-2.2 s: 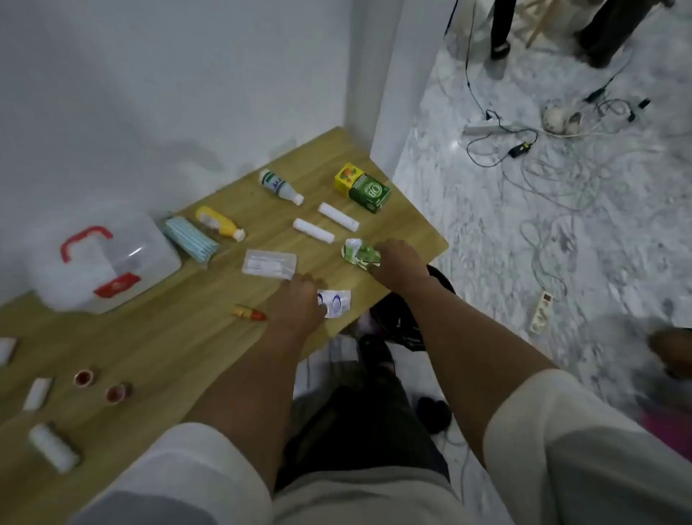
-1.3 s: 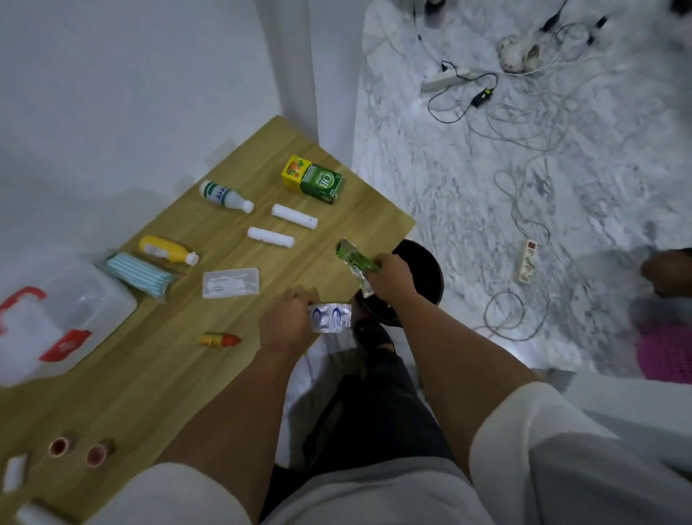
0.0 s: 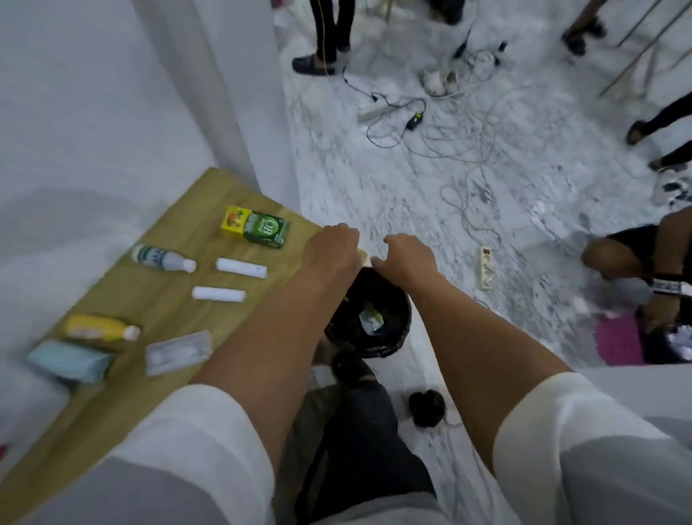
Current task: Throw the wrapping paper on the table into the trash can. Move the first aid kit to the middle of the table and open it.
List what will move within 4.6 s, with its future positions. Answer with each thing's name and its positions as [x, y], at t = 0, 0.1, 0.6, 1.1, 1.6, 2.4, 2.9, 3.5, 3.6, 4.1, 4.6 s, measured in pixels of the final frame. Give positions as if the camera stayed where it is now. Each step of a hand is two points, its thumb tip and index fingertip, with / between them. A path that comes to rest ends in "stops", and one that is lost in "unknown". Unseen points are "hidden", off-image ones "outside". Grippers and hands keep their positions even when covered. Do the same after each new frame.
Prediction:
translucent first aid kit with red handle: outside outside outside outside outside [50, 442] [58, 452] [61, 451] [61, 455] [70, 459] [76, 440]
left hand: [351, 248]/[350, 239] [306, 244]/[301, 238] outside outside outside outside outside [72, 519]/outside [75, 522]/outside outside outside
right hand: [371, 259]/[388, 248] [337, 248]/[358, 228] outside outside outside [68, 498]/[34, 418] [94, 498]/[28, 456] [85, 499]/[43, 474] [77, 497]/[45, 483] [15, 504]/[2, 489] outside/[1, 396]

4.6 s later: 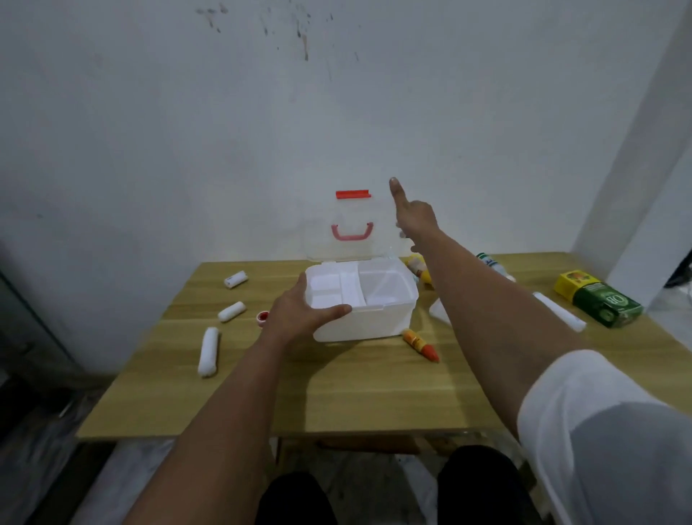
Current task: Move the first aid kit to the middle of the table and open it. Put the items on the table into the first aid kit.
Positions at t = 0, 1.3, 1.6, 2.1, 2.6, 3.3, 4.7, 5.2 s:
translucent first aid kit with red handle: [361, 300] [374, 298] [381, 299] stops
green and yellow box: [598, 299] [585, 292] [588, 287] [491, 237] [412, 277] [384, 289] stops
clear flat plastic case: [439, 311] [439, 311] [439, 311] [439, 311] [439, 311] hidden [474, 296] [405, 282]
left hand: [349, 305]/[319, 271] [359, 306]/[324, 272] [365, 306]/[334, 272] stops
right hand: [392, 178]/[396, 225] [613, 309]/[623, 299] [605, 304]/[625, 295] [508, 254]/[518, 232] [431, 282]/[430, 261] [391, 302]/[389, 296] [485, 319]/[499, 290] [427, 297]/[424, 267]

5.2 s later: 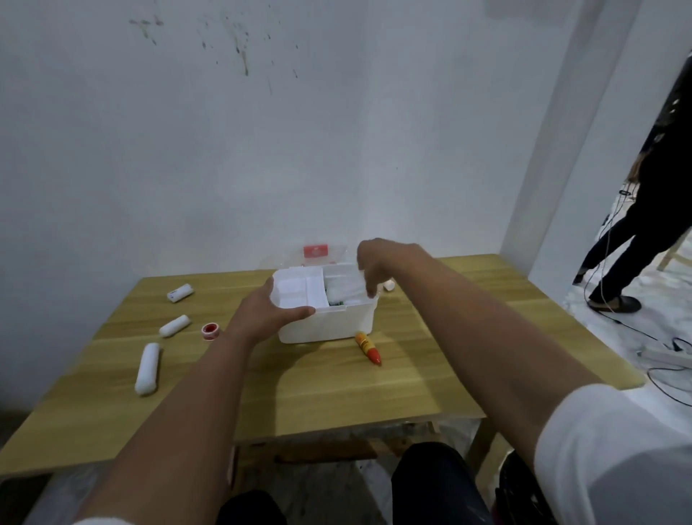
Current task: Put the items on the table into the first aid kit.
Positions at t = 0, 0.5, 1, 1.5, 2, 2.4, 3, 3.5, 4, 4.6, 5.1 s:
pack of light blue face masks: [378, 283] [378, 283] [378, 283] [374, 264] [371, 245] [348, 294] hidden hidden hidden hidden hidden
yellow bottle with white cap: [388, 285] [388, 285] [378, 263] [378, 245] [378, 245] [378, 245] [378, 245] [376, 260] [380, 238] [353, 283] [348, 280]
right hand: [370, 299]/[367, 271] [361, 258]/[355, 254] [381, 282]/[387, 275] [366, 285]/[366, 280] [392, 238]/[387, 231] [361, 298]/[354, 287] [331, 310]/[326, 307] [392, 278]/[399, 279] [393, 239]/[399, 232] [353, 276]/[354, 264] [425, 259]/[432, 261]

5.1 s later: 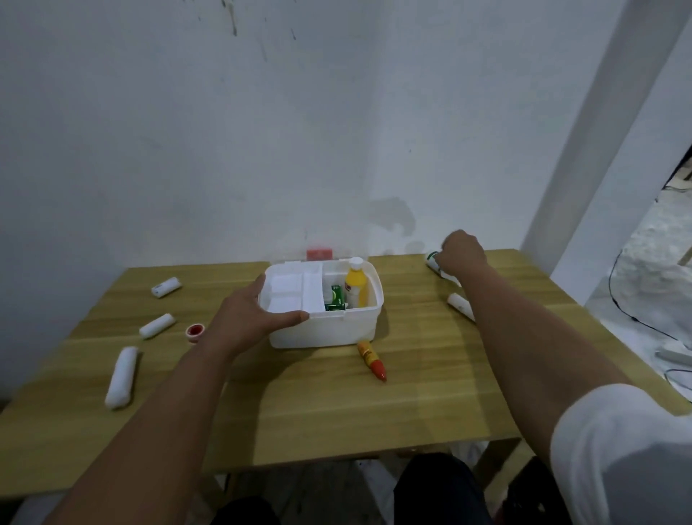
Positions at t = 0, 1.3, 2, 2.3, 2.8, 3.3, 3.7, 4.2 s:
white bottle with green label: [441, 267] [364, 289] stops
small orange tube with red cap: [372, 359] [372, 359] [372, 359] [371, 356] [361, 266] [351, 288] [345, 302] [345, 302]
right hand: [439, 256]/[446, 258] [368, 275]/[374, 264] [415, 302]/[415, 306] [379, 373]/[399, 362] [371, 267]/[386, 257] [349, 289]/[343, 291] [397, 240]/[408, 242] [449, 299]/[468, 304]

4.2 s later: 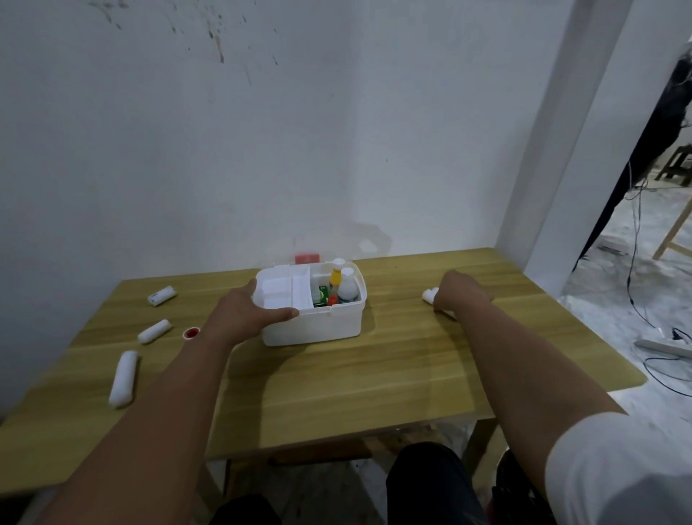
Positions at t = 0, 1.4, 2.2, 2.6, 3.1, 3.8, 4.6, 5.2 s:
small white bandage roll: [154, 331] [154, 331] [155, 330] [160, 327] [177, 298] [215, 301] [269, 305] [269, 305]
small white bandage roll with print: [161, 296] [161, 296] [161, 296] [161, 296] [170, 290] [260, 278] [265, 287] [265, 287]
red and white tape roll: hidden hidden [205, 359] [205, 359] [205, 359] [204, 357] [203, 354] [209, 322]
narrow red and white tape roll: [191, 333] [191, 333] [191, 333] [191, 333] [191, 333] [193, 336] [195, 339] [200, 315]
left hand: [296, 311]/[267, 281] [296, 314]/[267, 286] [159, 328]/[146, 330] [167, 324]/[153, 333] [185, 297]/[175, 299] [274, 287]/[271, 275] [216, 367]/[201, 327] [225, 331]/[217, 311]
right hand: [428, 295]/[446, 298] [333, 297]/[355, 286] [316, 295]/[347, 261] [317, 295]/[348, 259] [316, 292]/[343, 254] [313, 295]/[347, 258] [311, 304]/[336, 273] [309, 305]/[331, 277]

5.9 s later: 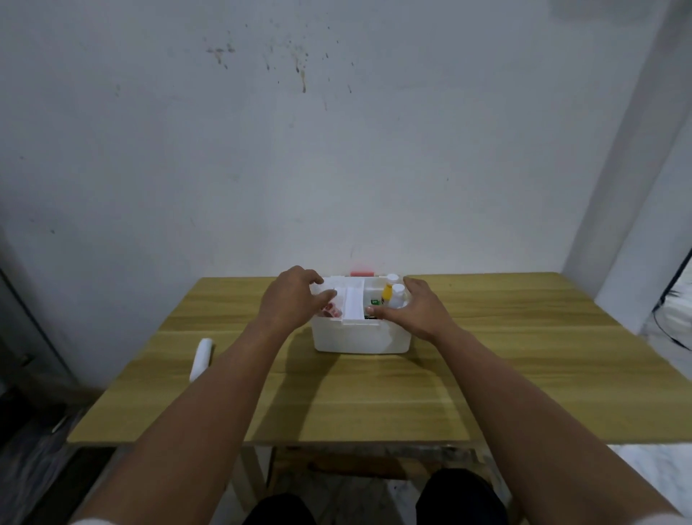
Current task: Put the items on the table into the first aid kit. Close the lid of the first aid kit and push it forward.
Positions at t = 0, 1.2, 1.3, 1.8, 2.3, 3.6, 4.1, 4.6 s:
thick white cotton roll: [201, 359] [201, 359] [201, 359] [201, 359] [201, 359] [261, 304] [353, 306] [351, 308]
left hand: [334, 293]/[320, 282] [336, 314]/[326, 312] [334, 313]/[321, 313] [323, 311]/[321, 310] [324, 311]/[319, 308] [276, 291]/[266, 294] [368, 271]/[348, 277] [327, 257]/[314, 282]
right hand: [367, 309]/[391, 284] [366, 310]/[389, 281] [367, 310]/[392, 281] [367, 310]/[392, 281] [367, 309]/[397, 279] [368, 308]/[398, 279] [382, 291]/[402, 275] [401, 259]/[401, 285]

